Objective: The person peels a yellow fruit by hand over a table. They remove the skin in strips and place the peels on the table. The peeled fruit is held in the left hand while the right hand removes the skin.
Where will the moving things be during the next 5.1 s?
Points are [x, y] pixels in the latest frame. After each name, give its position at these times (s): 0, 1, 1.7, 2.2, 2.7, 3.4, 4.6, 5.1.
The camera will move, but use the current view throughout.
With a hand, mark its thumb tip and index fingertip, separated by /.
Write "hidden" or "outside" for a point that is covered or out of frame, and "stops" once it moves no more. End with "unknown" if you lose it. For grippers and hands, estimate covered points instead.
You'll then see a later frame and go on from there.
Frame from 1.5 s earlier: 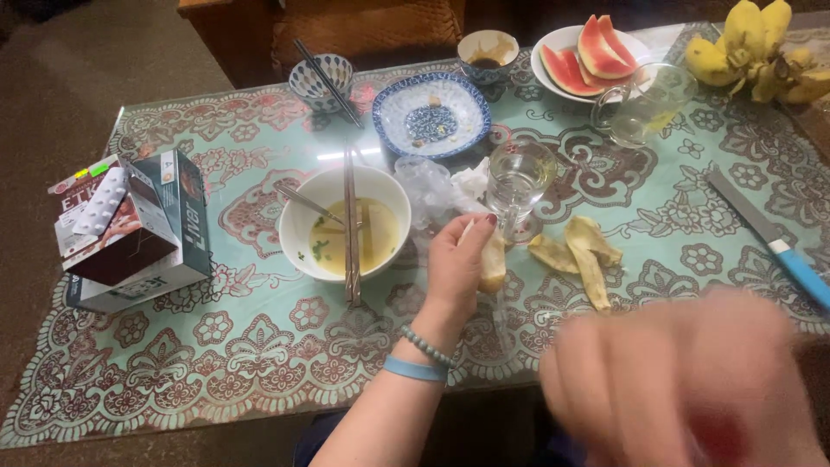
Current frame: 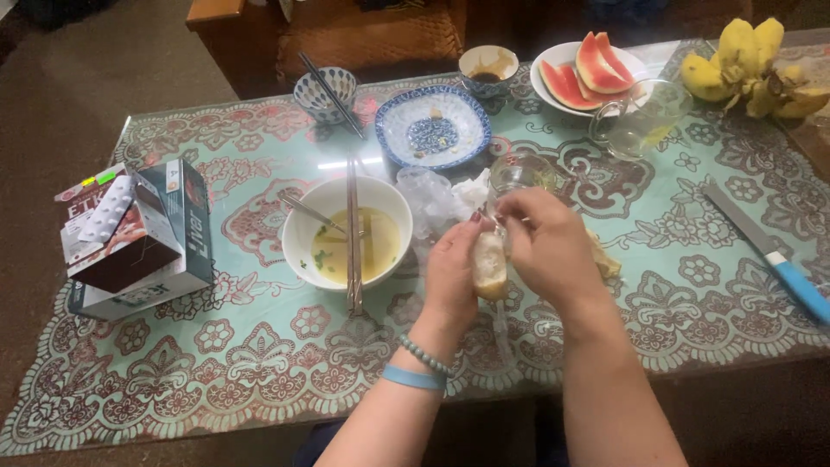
golden bread roll with white inside: [489, 265] [480, 259] [465, 235] [461, 230] [465, 230] [488, 251] [494, 253] [486, 248]
left hand: [478, 219]/[485, 228] [468, 211]/[473, 221] [435, 205]/[454, 208] [476, 209]/[464, 213] [483, 215]/[469, 215] [503, 232]/[490, 228] [512, 233]/[498, 227] [499, 229]/[486, 226]
right hand: [512, 217]/[499, 211] [482, 235]/[475, 227] [482, 230]/[477, 224] [484, 230]/[481, 217] [488, 227]/[480, 224] [536, 214]/[529, 208] [536, 208]/[529, 203] [533, 204]/[516, 200]

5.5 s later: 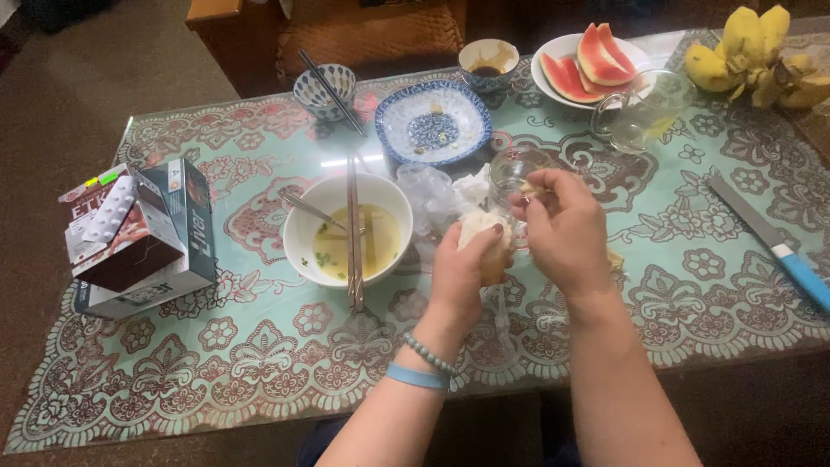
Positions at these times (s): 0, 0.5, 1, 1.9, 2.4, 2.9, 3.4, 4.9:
left hand: [500, 226]/[486, 221] [504, 228]/[490, 221] [504, 229]/[490, 223] [506, 231]/[493, 225] [505, 232]/[499, 229] [504, 234]/[498, 229] [509, 233]/[494, 227] [472, 213]/[470, 225]
right hand: [536, 201]/[529, 184] [539, 184]/[532, 181] [544, 190]/[541, 175] [525, 183]/[534, 181] [655, 294]/[622, 290] outside [657, 419]/[681, 438] [508, 229]/[486, 216]

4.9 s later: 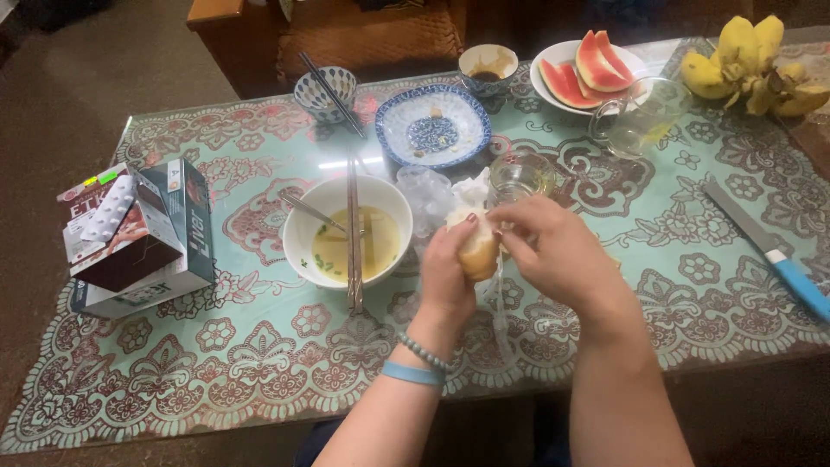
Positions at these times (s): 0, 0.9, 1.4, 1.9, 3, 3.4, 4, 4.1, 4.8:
golden bread roll with white inside: [476, 246] [468, 237] [463, 232] [475, 233] [489, 241] stops
left hand: [470, 215]/[468, 227] [484, 215]/[469, 211] [479, 214]/[465, 206] [482, 219]/[474, 197] [486, 225]/[492, 216] [488, 220]/[483, 211] [501, 226]/[481, 213] [499, 226]/[479, 215] [498, 236]/[485, 223]
right hand: [506, 232]/[485, 219] [485, 234]/[480, 230] [483, 226]/[480, 221] [513, 204]/[504, 198] [536, 193]/[536, 171] [515, 205]/[512, 193] [516, 203]/[521, 193] [511, 202]/[516, 190] [584, 259]/[595, 239]

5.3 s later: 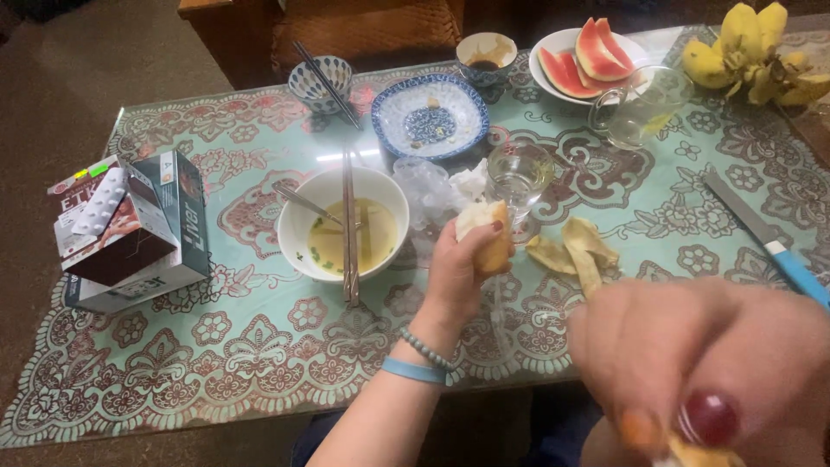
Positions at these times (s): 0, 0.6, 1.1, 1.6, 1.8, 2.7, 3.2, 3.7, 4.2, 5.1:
golden bread roll with white inside: [486, 236] [488, 237] [487, 238] [479, 234] [478, 238] [470, 241] [475, 242] [480, 249] stops
left hand: [496, 227]/[486, 215] [505, 225]/[485, 217] [505, 223]/[488, 216] [478, 209]/[474, 211] [487, 209]/[473, 206] [488, 219]/[471, 209] [492, 226]/[485, 212] [490, 225]/[481, 223] [482, 218]/[477, 217] [492, 216]/[477, 218]
right hand: [735, 449]/[699, 433] [758, 447]/[761, 464] [494, 251]/[489, 250] [506, 223]/[485, 192] [505, 227]/[485, 204] [496, 207]/[481, 204] [502, 196]/[489, 191] [544, 189]/[529, 176] [502, 211]/[491, 201] [503, 214]/[489, 209]

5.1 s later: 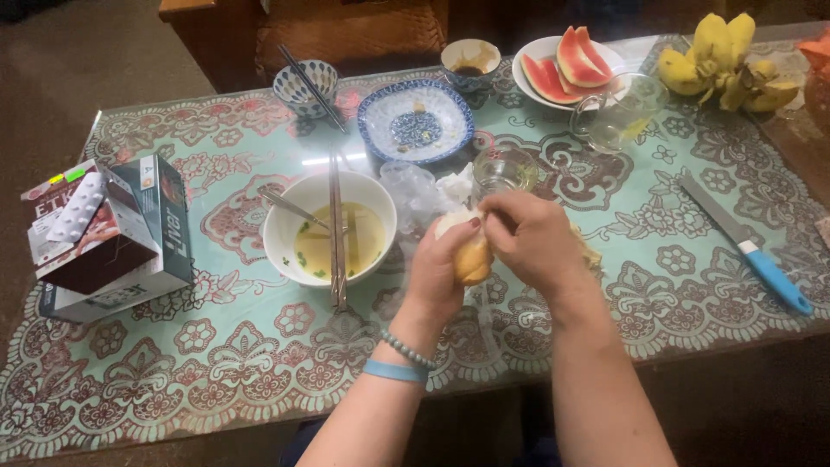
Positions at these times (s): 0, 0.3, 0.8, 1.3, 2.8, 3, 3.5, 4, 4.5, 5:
left hand: [479, 217]/[464, 219] [484, 223]/[470, 223] [479, 227]/[471, 227] [480, 226]/[471, 226] [484, 232]/[474, 231] [485, 231]/[473, 231] [486, 230]/[474, 229] [462, 213]/[462, 219] [474, 219]/[462, 222] [483, 219]/[467, 222]
right hand: [490, 215]/[476, 210] [509, 194]/[493, 193] [520, 192]/[510, 180] [507, 181]/[507, 174] [726, 446]/[712, 442] [716, 405]/[711, 425] [475, 245]/[480, 246] [467, 230]/[464, 214] [493, 232]/[472, 217] [493, 217]/[482, 210]

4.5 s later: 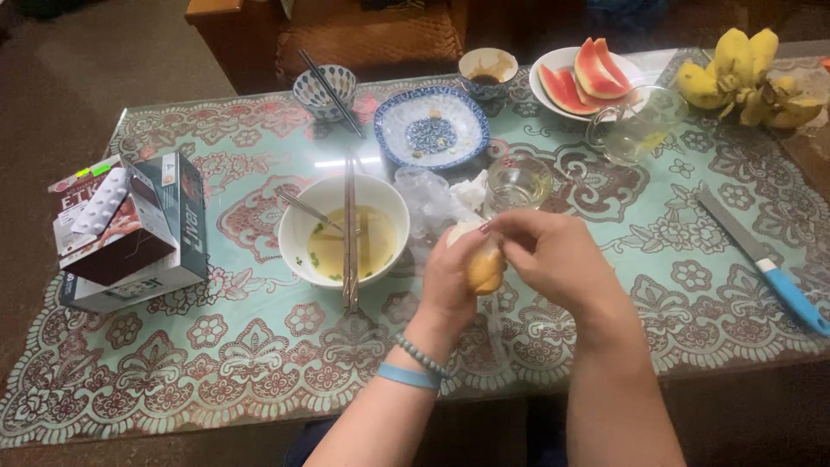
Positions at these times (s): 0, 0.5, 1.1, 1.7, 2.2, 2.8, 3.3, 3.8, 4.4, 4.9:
left hand: [488, 227]/[476, 229] [497, 227]/[481, 230] [499, 239]/[491, 241] [495, 238]/[484, 242] [497, 240]/[488, 243] [499, 241]/[488, 245] [494, 237]/[486, 239] [491, 238]/[485, 238] [501, 241]/[491, 241] [496, 233]/[487, 236]
right hand: [507, 241]/[486, 225] [507, 226]/[497, 218] [551, 192]/[547, 180] [559, 226]/[563, 213] outside/[785, 441] [658, 344]/[640, 369] [495, 233]/[486, 227] [500, 239]/[485, 241] [510, 234]/[493, 232] [504, 223]/[489, 221]

